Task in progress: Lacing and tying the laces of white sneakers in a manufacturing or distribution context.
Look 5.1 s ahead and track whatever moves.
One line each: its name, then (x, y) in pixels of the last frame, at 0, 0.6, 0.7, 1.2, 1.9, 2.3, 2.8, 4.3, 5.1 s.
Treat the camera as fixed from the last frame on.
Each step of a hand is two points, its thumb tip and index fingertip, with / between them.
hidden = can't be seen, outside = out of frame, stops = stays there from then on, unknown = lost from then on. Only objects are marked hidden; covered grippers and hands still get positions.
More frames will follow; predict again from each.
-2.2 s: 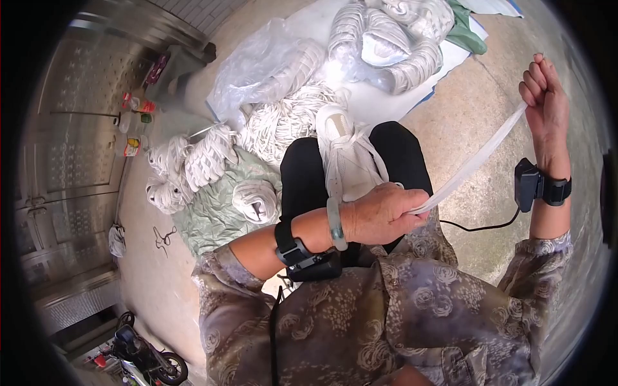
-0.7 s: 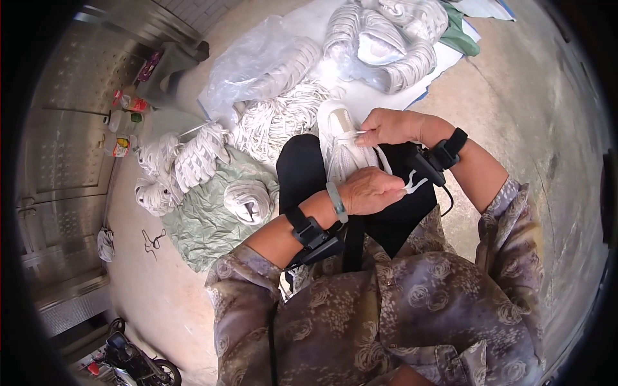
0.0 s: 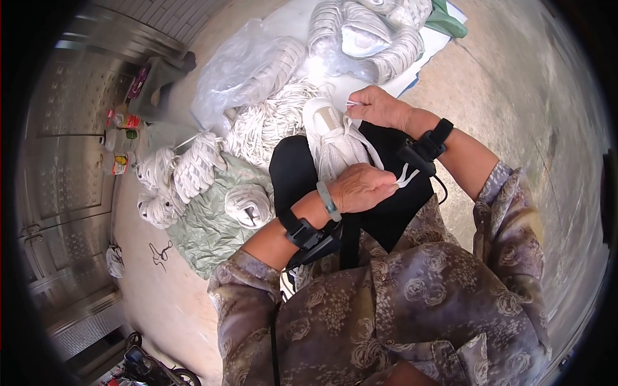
white sneaker upper: (337, 147) (338, 146) (338, 146) (333, 152) (326, 169) (332, 147) (332, 146) (331, 158) (333, 154)
flat white shoelace: (357, 137) (352, 132) (353, 132) (330, 142) (327, 171) (347, 134) (340, 132) (325, 153) (321, 143)
left hand: (393, 189)/(380, 191) (388, 189)/(374, 190) (388, 189)/(375, 190) (387, 192)/(379, 192) (386, 194)/(376, 192) (387, 188)/(373, 189) (389, 185)/(371, 189) (399, 207)/(389, 205) (398, 209)/(386, 206)
right hand: (347, 112)/(352, 113) (346, 114)/(348, 115) (348, 115)/(348, 115) (339, 136)/(331, 130) (322, 147)/(320, 144) (348, 108)/(345, 105) (346, 127)/(341, 124) (337, 143)/(337, 140) (322, 130)/(319, 120)

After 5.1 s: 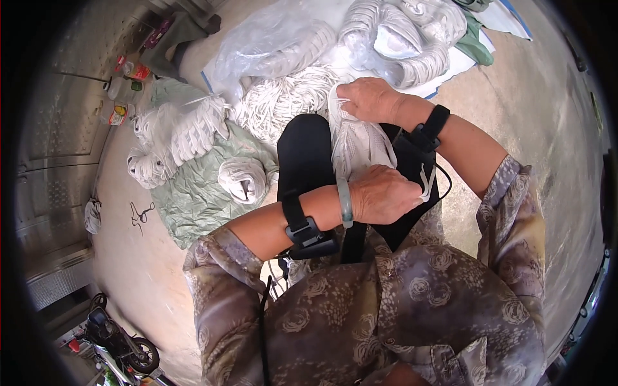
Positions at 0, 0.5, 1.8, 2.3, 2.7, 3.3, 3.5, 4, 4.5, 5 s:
flat white shoelace: (348, 124) (392, 133) (388, 134) (354, 135) (357, 131) (356, 131) (355, 133) (358, 133) (359, 128) (359, 134)
left hand: (414, 202)/(402, 198) (421, 211)/(410, 205) (432, 241)/(430, 236) (249, 197)/(248, 197) (341, 142)/(334, 133) (332, 148)/(329, 146) (305, 160)/(310, 147) (188, 211)/(187, 207) (127, 210)/(131, 223) (331, 152)/(332, 167)
right hand: (349, 113)/(346, 103) (356, 110)/(361, 103) (383, 156)/(375, 147) (463, 164)/(456, 153) (384, 138)/(385, 132) (381, 143)/(380, 131) (413, 147)/(403, 134) (544, 156)/(544, 149) (564, 145)/(559, 156) (391, 143)/(391, 152)

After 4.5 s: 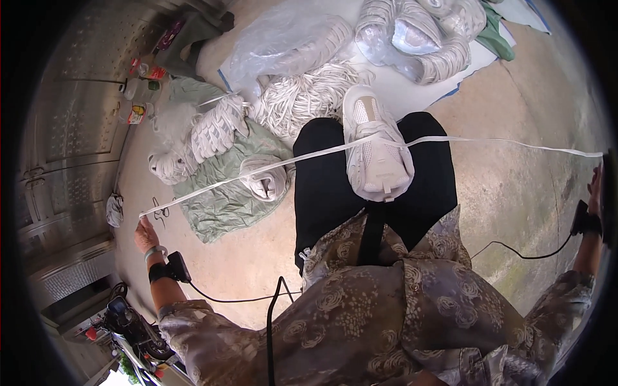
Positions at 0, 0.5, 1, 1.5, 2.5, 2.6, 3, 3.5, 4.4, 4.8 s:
flat white shoelace: (373, 138) (375, 139) (370, 129) (370, 130) (372, 130) (372, 130) (367, 131) (369, 128) (357, 128) (352, 126)
left hand: (147, 211)/(152, 223) (346, 158)/(347, 173) (332, 126)/(341, 135) (327, 127)/(343, 141) (350, 135)/(350, 134) (348, 134)/(348, 132) (347, 133)/(346, 128) (351, 132)/(349, 127) (360, 152)/(353, 133) (352, 148)/(357, 133)
right hand: (584, 154)/(579, 165) (408, 148)/(408, 158) (402, 107)/(400, 115) (414, 108)/(408, 114) (399, 119)/(398, 126) (397, 120)/(397, 127) (386, 124)/(396, 129) (392, 127)/(396, 123) (374, 148)/(377, 142) (364, 144)/(364, 142)

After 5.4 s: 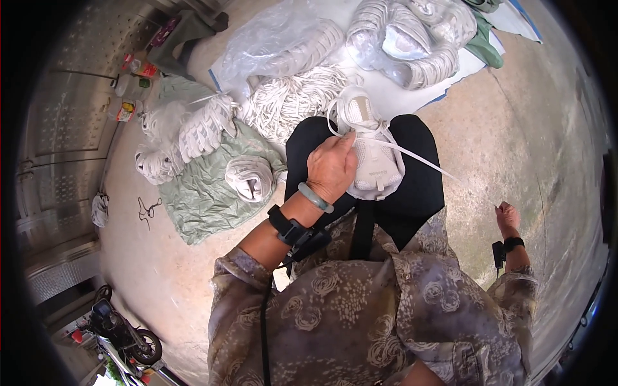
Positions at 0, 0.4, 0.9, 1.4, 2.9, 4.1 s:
flat white shoelace: (377, 142) (369, 135) (367, 135) (364, 137) (380, 135) (350, 140)
left hand: (350, 151)/(349, 135) (331, 109)/(315, 95) (342, 159)/(345, 148) (333, 113)/(336, 111) (371, 144)/(370, 137) (197, 266)/(194, 264)
right hand: (491, 206)/(496, 207) (421, 164)/(423, 149) (393, 153)/(394, 148) (398, 155)/(402, 156) (387, 145)/(382, 136) (378, 144)/(387, 110)

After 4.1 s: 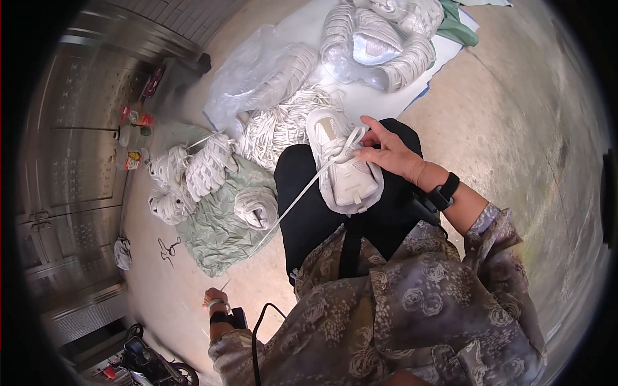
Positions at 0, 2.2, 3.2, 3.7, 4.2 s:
flat white shoelace: (336, 156) (336, 158) (339, 160) (343, 161) (357, 152)
left hand: (218, 294)/(215, 293) (313, 200)/(310, 204) (261, 228)/(257, 230) (205, 245)/(204, 248) unknown
right hand: (355, 156)/(359, 121) (349, 148)/(359, 144) (386, 159)/(385, 147) (499, 133)/(499, 130) (571, 115)/(571, 121)

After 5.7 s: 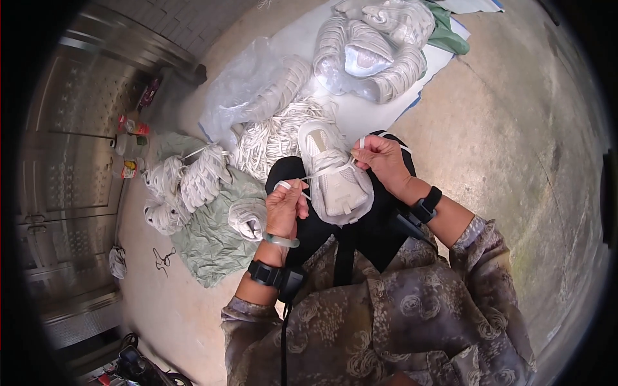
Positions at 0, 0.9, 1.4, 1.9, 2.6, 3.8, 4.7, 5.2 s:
flat white shoelace: (331, 167) (339, 169) (337, 162) (334, 163) (313, 165) (308, 169) (357, 168) (344, 165)
left hand: (297, 181)/(306, 186) (335, 191)/(347, 173) (327, 183)/(338, 162) (328, 180)/(335, 164) (309, 169)/(309, 161) (322, 192)/(312, 175) (324, 191)/(317, 177) (324, 167)/(322, 151)
right hand: (353, 151)/(354, 152) (353, 150)/(353, 151) (357, 146)/(357, 148) (347, 156)/(352, 155) (338, 183)/(330, 172) (325, 186)/(327, 181) (488, 179)/(492, 179) (374, 173)/(374, 159)

